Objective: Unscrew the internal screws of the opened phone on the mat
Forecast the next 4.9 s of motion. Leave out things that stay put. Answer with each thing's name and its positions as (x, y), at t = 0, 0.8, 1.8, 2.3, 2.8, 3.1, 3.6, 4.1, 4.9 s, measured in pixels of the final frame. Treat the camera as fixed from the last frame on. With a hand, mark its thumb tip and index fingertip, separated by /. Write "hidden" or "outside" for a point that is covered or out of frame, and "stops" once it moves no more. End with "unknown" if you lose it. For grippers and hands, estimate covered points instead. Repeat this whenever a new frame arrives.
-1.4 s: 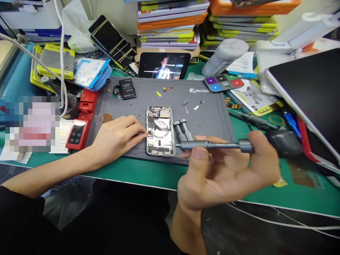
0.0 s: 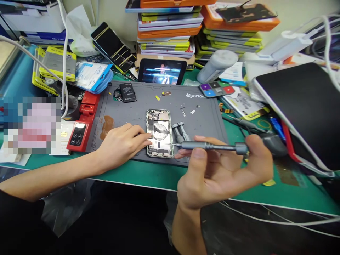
gray precision screwdriver: (209, 146) (164, 107) (193, 132) (187, 140) (188, 141) (187, 141) (185, 140) (183, 140) (209, 139)
left hand: (150, 143)/(147, 136) (150, 153)/(137, 156) (153, 151)/(157, 144) (154, 150)/(155, 151) (154, 147)/(157, 150) (154, 146)/(158, 149) (153, 149)/(158, 149) (152, 149)/(158, 151) (146, 141)/(150, 143)
right hand: (192, 150)/(253, 133) (159, 114)/(168, 95) (198, 133)/(212, 113) (177, 142)/(206, 123) (174, 144)/(208, 124) (176, 142)/(206, 124) (176, 142)/(202, 122) (177, 142)/(199, 122) (211, 141)/(238, 124)

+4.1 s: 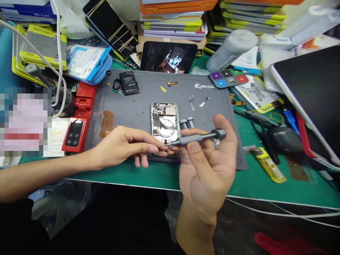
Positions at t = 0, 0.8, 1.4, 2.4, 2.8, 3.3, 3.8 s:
gray precision screwdriver: (197, 138) (230, 138) (192, 128) (179, 125) stops
left hand: (160, 149)/(166, 150) (152, 140)/(156, 141) (149, 146)/(153, 137) (145, 144)/(151, 137) (145, 144)/(151, 138) (144, 144)/(150, 139) (148, 146)/(152, 138)
right hand: (190, 141)/(216, 117) (234, 140)/(272, 119) (175, 135)/(212, 111) (170, 134)/(192, 108) (177, 132)/(191, 109) (176, 134)/(197, 110) (172, 137)/(200, 113)

